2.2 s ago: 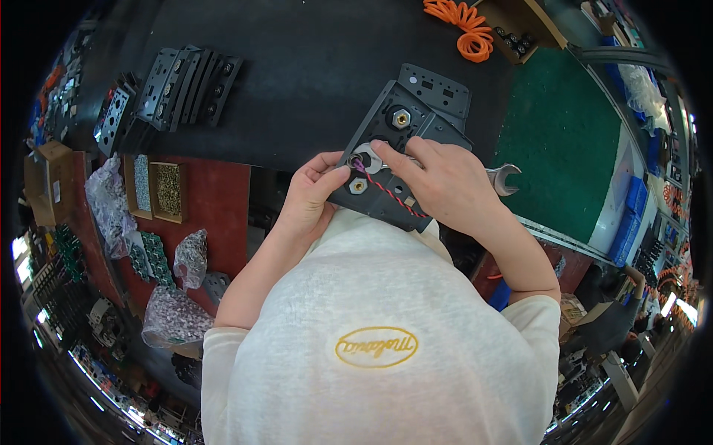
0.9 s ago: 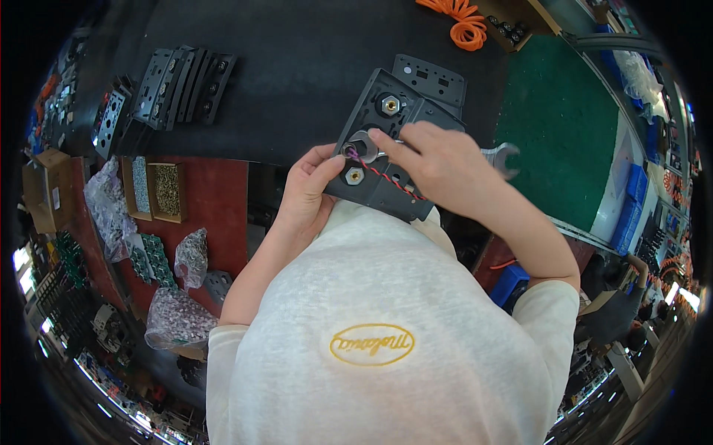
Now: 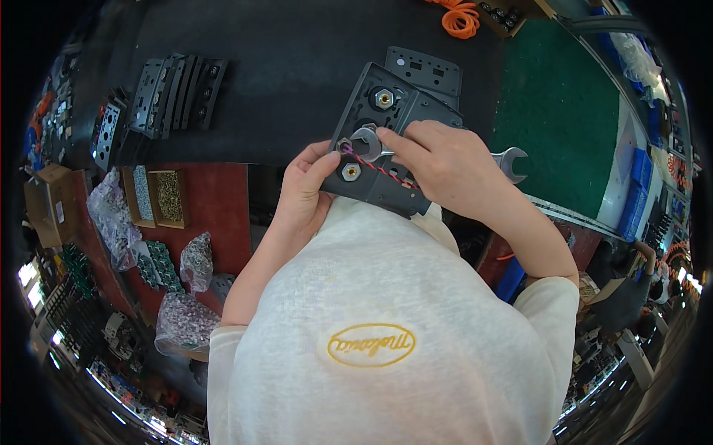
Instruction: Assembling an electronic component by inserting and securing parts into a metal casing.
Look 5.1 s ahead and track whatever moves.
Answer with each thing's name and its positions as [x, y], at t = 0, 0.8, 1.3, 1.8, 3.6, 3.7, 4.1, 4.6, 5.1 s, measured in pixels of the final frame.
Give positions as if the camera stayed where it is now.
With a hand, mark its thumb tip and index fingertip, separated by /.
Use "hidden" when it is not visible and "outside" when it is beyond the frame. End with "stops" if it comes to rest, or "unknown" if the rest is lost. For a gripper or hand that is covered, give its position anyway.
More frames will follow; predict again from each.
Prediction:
silver open-end wrench: [439, 154] [436, 157] [437, 157] [429, 164] [427, 171] [427, 171] [427, 172] [439, 166] [440, 153]
right hand: [414, 166]/[386, 133] [410, 166]/[387, 130] [405, 160]/[387, 130] [400, 166]/[384, 136] [405, 172]/[383, 141] [402, 175]/[381, 143] [402, 174]/[382, 144] [407, 168]/[386, 139] [413, 162]/[382, 137]

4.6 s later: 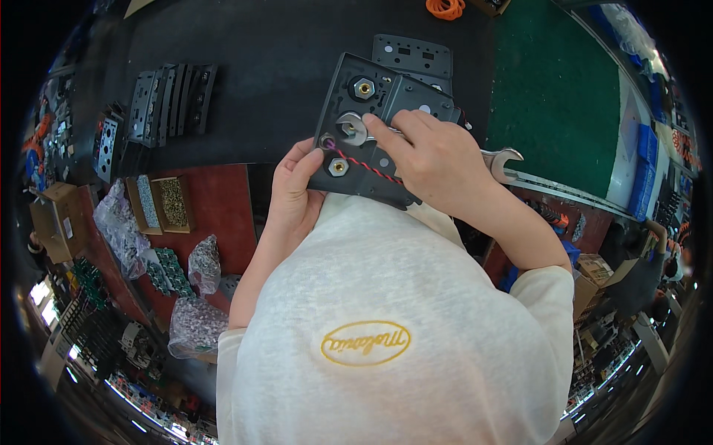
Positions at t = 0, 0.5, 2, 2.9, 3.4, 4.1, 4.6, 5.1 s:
dark gray control panel with sockets and wires: [379, 131] [383, 134] [378, 130] [363, 120] [360, 122] [359, 123] [357, 123] [368, 127]
silver open-end wrench: [430, 147] [430, 133] [416, 149] [403, 169] [403, 169] [397, 173] [396, 175] [418, 167]
left hand: [318, 149]/[325, 138] [323, 151]/[329, 139] [321, 149]/[325, 137] [308, 148]/[308, 134] [302, 145]/[304, 132] [302, 146]/[304, 133] [302, 147]/[302, 135] [304, 148]/[309, 138]
right hand: [397, 152]/[372, 124] [403, 145]/[367, 122] [391, 154]/[363, 128] [373, 170]/[361, 136] [376, 171]/[365, 135] [368, 174]/[354, 138] [364, 175]/[352, 141] [384, 169]/[369, 133]

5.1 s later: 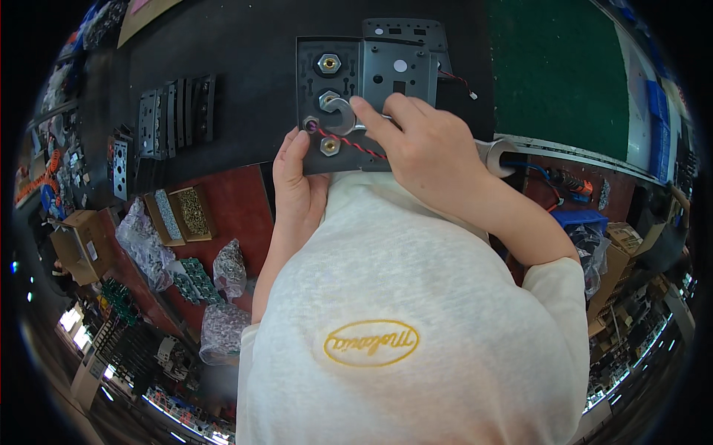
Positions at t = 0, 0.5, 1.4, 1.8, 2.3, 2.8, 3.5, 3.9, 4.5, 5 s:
dark gray control panel with sockets and wires: [365, 106] [375, 109] [321, 86] [310, 75] [327, 71] [327, 59] [309, 62] [327, 96] [335, 103] [336, 102]
silver open-end wrench: [419, 136] [418, 122] [431, 96] [430, 106] [434, 106] [433, 96] [414, 85] [400, 96] [386, 109] [382, 116]
left hand: [303, 135]/[309, 126] [316, 139]/[319, 126] [331, 151]/[321, 136] [328, 152]/[286, 127] [278, 156]/[235, 125] [302, 154]/[256, 117] [328, 141]/[303, 117] [292, 158]/[301, 130] [292, 164]/[310, 134] [292, 161]/[313, 133]
right hand: [385, 143]/[363, 108] [390, 138]/[350, 109] [389, 74]/[387, 74] [402, 85]/[388, 67] [408, 86]/[395, 66] [405, 76]/[395, 59] [346, 72]/[347, 59] [352, 127]/[333, 77] [362, 135]/[290, 126] [359, 142]/[292, 126]

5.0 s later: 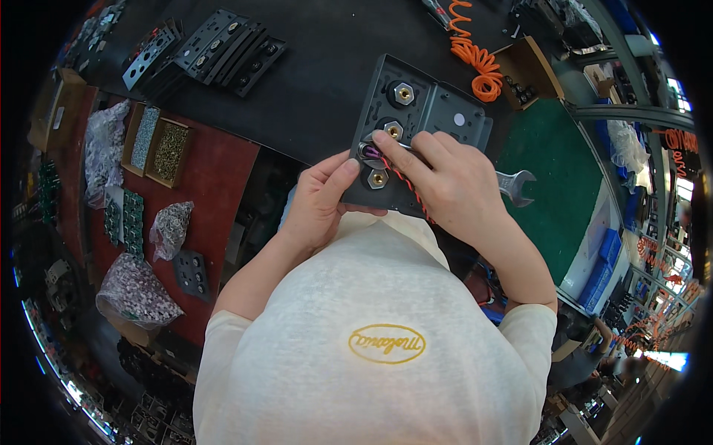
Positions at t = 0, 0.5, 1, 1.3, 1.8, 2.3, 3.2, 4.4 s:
dark gray control panel with sockets and wires: [414, 140] [412, 140] [395, 119] [393, 159] [401, 183] [405, 171] [404, 200] [391, 129]
silver open-end wrench: [448, 169] [453, 176] [424, 187] [469, 168] [458, 172] [442, 194] [443, 209] [461, 174]
left hand: [355, 159]/[377, 149] [355, 162]/[377, 150] [341, 150]/[355, 132] [328, 157]/[351, 151] [344, 172]/[364, 174] [351, 170]/[371, 168] [349, 183]/[368, 186] [342, 165]/[333, 102]
right hand: [414, 177]/[385, 135] [416, 184]/[389, 139] [398, 178]/[381, 133] [432, 179]/[409, 145] [418, 189]/[385, 157] [415, 204]/[394, 159] [414, 219]/[387, 178] [450, 144]/[441, 136]

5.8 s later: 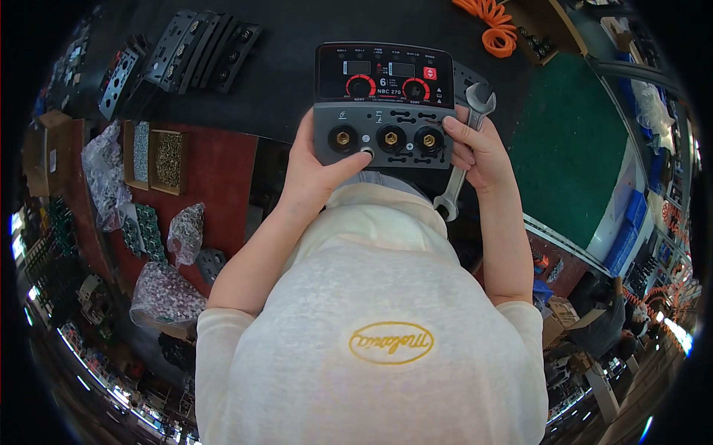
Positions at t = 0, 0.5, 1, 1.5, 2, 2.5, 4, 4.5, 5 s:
dark gray control panel with sockets and wires: [383, 107] [393, 101] [405, 128] [409, 155] [413, 172] [409, 183] [398, 134] [388, 111] [414, 102]
silver open-end wrench: [466, 154] [476, 143] [485, 121] [466, 162] [457, 177] [451, 189] hidden [506, 146] [515, 156]
left hand: [365, 157]/[334, 105] [358, 144]/[322, 91] [353, 156]/[358, 126] [367, 179]/[373, 151] [364, 196]/[373, 165] [360, 198]/[371, 166] [323, 121]/[346, 121] [349, 131]/[365, 107] [353, 131]/[318, 71]
right hand: [447, 119]/[437, 109] [454, 103]/[445, 102] [438, 104]/[466, 95] [432, 171]/[391, 139] [416, 193]/[383, 161] [414, 199]/[383, 159] [470, 140]/[462, 100] [503, 129]/[518, 118] [473, 145]/[469, 109]

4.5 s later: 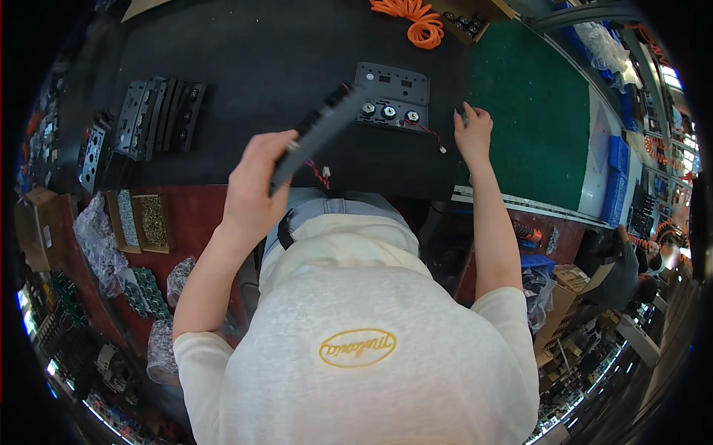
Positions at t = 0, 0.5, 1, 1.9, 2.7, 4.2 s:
dark gray control panel with sockets and wires: [316, 136] [346, 119] [342, 121] [338, 121] [337, 127] [356, 125]
left hand: [288, 163]/[293, 139] [296, 162]/[250, 117] [301, 171]/[296, 140] [300, 162]/[314, 140] [299, 173]/[311, 151] [310, 168]/[326, 136]
right hand: [453, 118]/[466, 102] [410, 143]/[403, 109] [407, 137]/[402, 101] [394, 129]/[386, 98] [401, 125]/[396, 98] [414, 134]/[404, 120]

